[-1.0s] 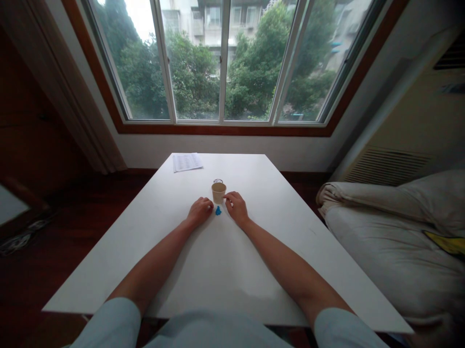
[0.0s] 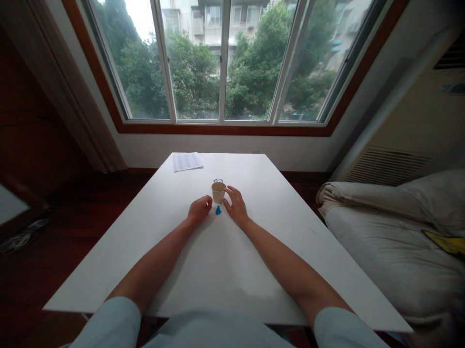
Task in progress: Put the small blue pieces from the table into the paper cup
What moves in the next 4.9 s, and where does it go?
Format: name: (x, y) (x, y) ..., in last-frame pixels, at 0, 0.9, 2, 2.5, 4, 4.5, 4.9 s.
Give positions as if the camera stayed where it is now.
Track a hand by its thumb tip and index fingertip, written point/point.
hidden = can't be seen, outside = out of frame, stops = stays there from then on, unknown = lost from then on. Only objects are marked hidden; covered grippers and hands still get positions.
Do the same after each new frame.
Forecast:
small blue piece: (211, 203) (211, 200) (216, 190) hidden hidden hidden hidden
left hand: (210, 204)/(212, 205) (208, 202)/(211, 202) (215, 205)/(219, 190) (213, 203)/(218, 193) (215, 210)/(217, 208) (213, 208)/(213, 209) (212, 208)/(213, 209)
right hand: (225, 199)/(224, 189) (229, 196)/(227, 191) (228, 196)/(226, 192) (225, 201)/(225, 204) (226, 205)/(226, 207) (229, 200)/(225, 200) (232, 198)/(226, 196)

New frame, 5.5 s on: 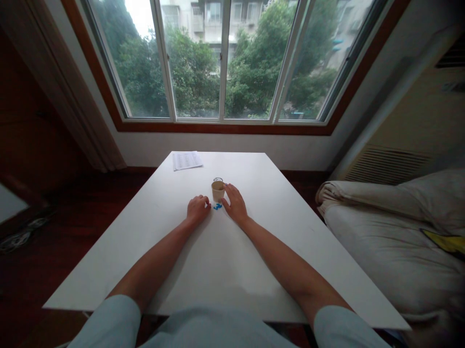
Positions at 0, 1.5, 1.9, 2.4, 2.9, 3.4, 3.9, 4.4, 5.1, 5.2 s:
small blue piece: hidden hidden (210, 201) (210, 197) (209, 196) (209, 195) (212, 188) (214, 188) hidden hidden
left hand: (209, 204)/(208, 205) (208, 204)/(209, 205) (208, 202)/(210, 202) (207, 197)/(211, 198) (207, 196)/(210, 196) (207, 196)/(210, 195) (213, 200)/(214, 187) (215, 203)/(217, 188) (210, 200)/(214, 191) (210, 200)/(214, 194)
right hand: (223, 198)/(223, 185) (224, 199)/(221, 196) (223, 200)/(220, 199) (224, 199)/(223, 202) (224, 199)/(223, 203) (224, 200)/(223, 203) (223, 200)/(223, 203) (222, 201)/(223, 204) (222, 207)/(219, 204) (221, 207)/(219, 205)

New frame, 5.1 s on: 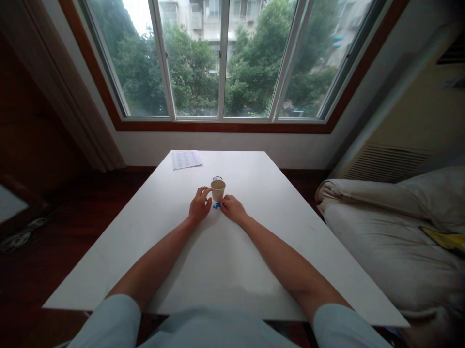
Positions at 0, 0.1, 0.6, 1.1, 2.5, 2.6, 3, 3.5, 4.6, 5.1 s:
small blue piece: hidden hidden (222, 203) (221, 200) (219, 186) hidden hidden hidden hidden hidden
small blue piece: hidden hidden hidden hidden hidden hidden hidden (221, 203) (225, 190) (220, 185)
left hand: (210, 199)/(213, 190) (210, 199)/(213, 193) (213, 204)/(215, 205) (213, 204)/(215, 205) (216, 210)/(220, 207) (216, 210)/(220, 208) (213, 208)/(217, 206) (213, 208)/(216, 206) (210, 204)/(211, 205) (209, 202)/(213, 202)
right hand: (221, 206)/(218, 203) (221, 206)/(218, 204) (222, 206)/(221, 205) (224, 201)/(223, 203) (220, 200)/(219, 187) (220, 200)/(219, 187) (227, 198)/(223, 197) (224, 205)/(220, 205) (230, 195)/(225, 190) (220, 200)/(218, 187)

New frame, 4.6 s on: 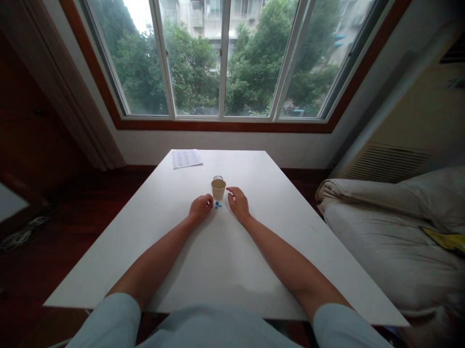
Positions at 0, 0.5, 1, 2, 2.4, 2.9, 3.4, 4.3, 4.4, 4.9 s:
small blue piece: (212, 201) (212, 199) (212, 197) (215, 185) hidden hidden hidden hidden hidden hidden
small blue piece: hidden hidden hidden hidden (220, 204) (222, 201) (225, 195) (221, 185) hidden hidden
left hand: (210, 203)/(212, 204) (209, 201)/(213, 201) (208, 201)/(213, 200) (214, 200)/(217, 186) (208, 197)/(212, 192) (212, 206)/(213, 206) (211, 205)/(213, 206) (214, 204)/(216, 206) stops
right hand: (231, 194)/(226, 189) (220, 199)/(219, 186) (227, 194)/(225, 186) (228, 194)/(226, 198) (223, 207)/(221, 206) (224, 203)/(223, 204) (230, 197)/(225, 198) (221, 197)/(220, 186) (221, 198)/(220, 186) (231, 192)/(228, 187)

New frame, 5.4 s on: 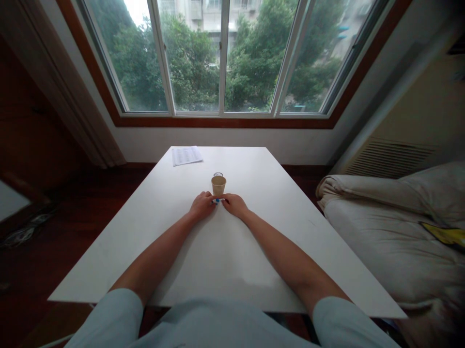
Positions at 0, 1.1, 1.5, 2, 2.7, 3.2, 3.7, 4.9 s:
small blue piece: (221, 199) (224, 194) (225, 192) (226, 190) (222, 183) hidden hidden hidden
small blue piece: hidden hidden hidden hidden hidden (214, 201) (213, 199) (212, 182)
left hand: (214, 204)/(220, 198) (212, 202)/(213, 202) (210, 201)/(213, 200) (214, 204)/(216, 203) (214, 202)/(216, 204) (213, 202)/(214, 203) (211, 200)/(213, 201) (213, 181)/(212, 182)
right hand: (223, 201)/(218, 198) (226, 197)/(224, 198) (230, 194)/(225, 193) (231, 192)/(226, 191) (225, 192)/(221, 184) (225, 194)/(222, 193) (223, 203)/(218, 201) (227, 198)/(224, 198)

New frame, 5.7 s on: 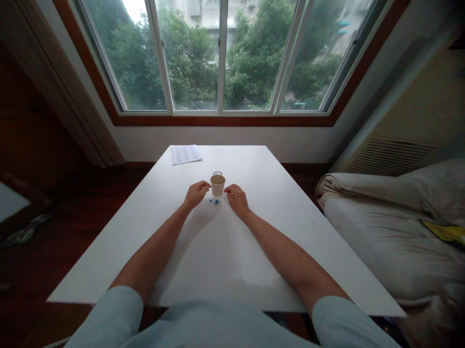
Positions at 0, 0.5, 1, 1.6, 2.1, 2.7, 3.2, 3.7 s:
small blue piece: (225, 191) (219, 181) hidden hidden hidden hidden hidden hidden
small blue piece: (211, 200) (211, 200) (209, 200) (209, 198) (208, 185) (213, 179) hidden hidden
small blue piece: (216, 203) (216, 203) (216, 203) (215, 201) (217, 200) (221, 194) (223, 190) hidden
left hand: (208, 187)/(211, 188) (209, 203)/(211, 202) (206, 201)/(209, 200) (207, 199)/(209, 200) (208, 184)/(205, 184) (211, 178)/(213, 179) (212, 187)/(213, 188) unknown
right hand: (229, 193)/(224, 193) (221, 192)/(218, 181) (224, 193)/(221, 192) (218, 204)/(215, 202) (220, 201)/(218, 200) (224, 198)/(220, 197) (226, 192)/(222, 192) (227, 189)/(223, 181)

